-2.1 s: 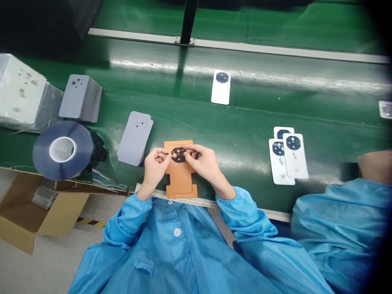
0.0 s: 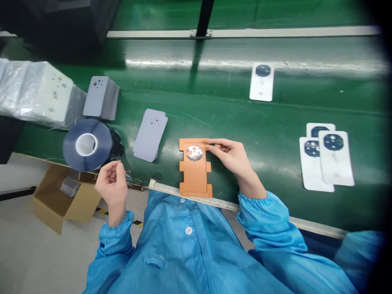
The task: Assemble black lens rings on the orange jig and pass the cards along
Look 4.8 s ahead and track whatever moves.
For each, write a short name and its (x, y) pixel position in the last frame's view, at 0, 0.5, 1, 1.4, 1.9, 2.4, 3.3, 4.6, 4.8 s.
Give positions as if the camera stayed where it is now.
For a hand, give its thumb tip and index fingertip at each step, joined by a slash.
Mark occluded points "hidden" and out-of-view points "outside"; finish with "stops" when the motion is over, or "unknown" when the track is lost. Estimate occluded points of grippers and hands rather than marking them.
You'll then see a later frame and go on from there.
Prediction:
black lens ring: (194, 153) (192, 154) (193, 154) hidden hidden hidden hidden (180, 73) (178, 65)
gray and white phone back card: (150, 135) (150, 135) (171, 156) (196, 161) (196, 167) (195, 166) (198, 168) (197, 90) (195, 82)
left hand: (123, 165)/(122, 164) (144, 155)/(143, 166) (168, 177)/(168, 182) (195, 193)/(187, 167) (195, 194)/(198, 177) (195, 194)/(195, 181) (182, 175)/(182, 165) (142, 171)/(143, 163) (116, 177)/(118, 173)
right hand: (207, 147)/(205, 144) (195, 151)/(192, 149) (193, 150)/(192, 137) (207, 156)/(206, 134) (208, 159)/(202, 142) (189, 170)/(185, 155) (200, 168)/(201, 156) (205, 97)/(208, 95) (205, 87)/(206, 87)

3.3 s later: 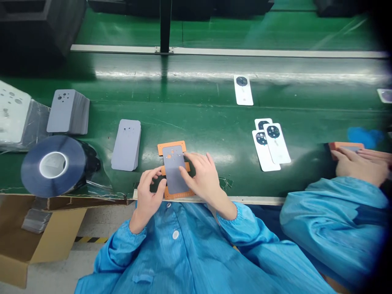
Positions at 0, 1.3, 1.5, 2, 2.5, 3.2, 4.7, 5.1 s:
black lens ring: hidden (144, 86) (143, 79) (120, 84) stops
gray and white phone back card: (175, 169) (167, 99) (164, 92) (160, 92) (189, 91) stops
left hand: (164, 179)/(162, 169) (122, 183)/(124, 174) (92, 195)/(96, 190) (102, 190)/(101, 189) (118, 198)/(114, 206) (111, 185)/(111, 179) (156, 165)/(154, 166) (160, 159)/(155, 161)
right hand: (179, 169)/(179, 157) (175, 105)/(177, 103) (174, 96)/(175, 96) (167, 103)/(168, 101) (119, 197)/(104, 192) (122, 196)/(110, 193) (176, 151)/(173, 149) (174, 152)/(171, 149)

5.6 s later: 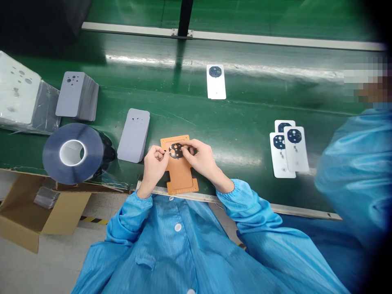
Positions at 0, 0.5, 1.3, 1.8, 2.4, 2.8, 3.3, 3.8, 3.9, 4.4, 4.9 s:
left hand: (168, 153)/(163, 155) (168, 153)/(163, 155) (168, 154)/(162, 155) (169, 154)/(162, 155) (169, 154)/(162, 156) (169, 154)/(162, 155) (167, 159)/(161, 159) (144, 169)/(140, 172) (138, 170)/(135, 173) (128, 169)/(125, 172) (126, 169)/(123, 172)
right hand: (183, 148)/(178, 145) (184, 149)/(177, 144) (184, 148)/(180, 144) (183, 148)/(185, 147) (184, 149)/(186, 149) (184, 149)/(187, 148) (186, 148)/(187, 148) (176, 140)/(175, 142) stops

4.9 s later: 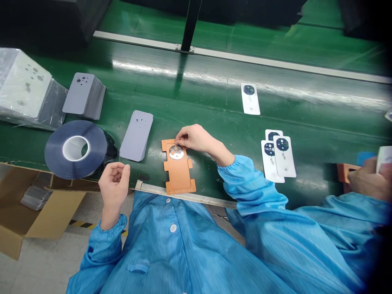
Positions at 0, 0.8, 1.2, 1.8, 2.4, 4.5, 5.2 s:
black lens ring: (176, 152) (177, 152) hidden hidden hidden (192, 68) (196, 70)
gray and white phone back card: (137, 135) (139, 141) (177, 158) (180, 165) (180, 163) (191, 82) (196, 83)
left hand: (128, 166)/(125, 168) (135, 163)/(124, 162) (170, 179)/(163, 165) (175, 191)/(183, 177) (177, 190)/(179, 181) unknown
right hand: (178, 142)/(176, 143) (170, 139)/(168, 128) (186, 147)/(179, 130) (188, 153)/(179, 141) (168, 175)/(167, 154) (198, 92)/(196, 91) unknown

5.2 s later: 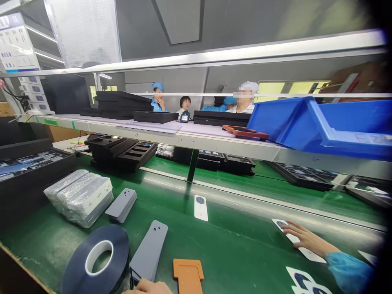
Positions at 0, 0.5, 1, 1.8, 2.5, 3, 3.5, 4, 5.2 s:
black lens ring: hidden hidden (126, 275) (127, 277) (153, 286) (189, 277) (186, 279) stops

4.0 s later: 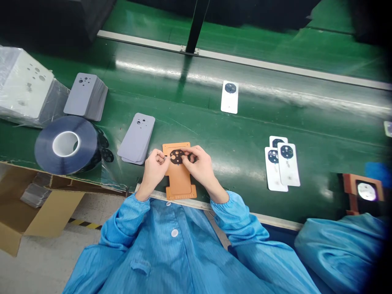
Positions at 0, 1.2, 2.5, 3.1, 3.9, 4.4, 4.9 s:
gray and white phone back card: (136, 137) (136, 137) (136, 137) (136, 137) (155, 141) (180, 168) (180, 170)
left hand: (170, 158)/(163, 160) (171, 159)/(164, 159) (166, 165)/(160, 167) (142, 159)/(125, 143) (157, 169)/(144, 147) (180, 201)/(180, 180) (176, 198)/(183, 187)
right hand: (185, 158)/(179, 151) (189, 155)/(188, 146) (178, 148)/(179, 147) (175, 141)/(177, 143) (161, 127)/(162, 117) (182, 153)/(177, 147) (182, 156)/(177, 149)

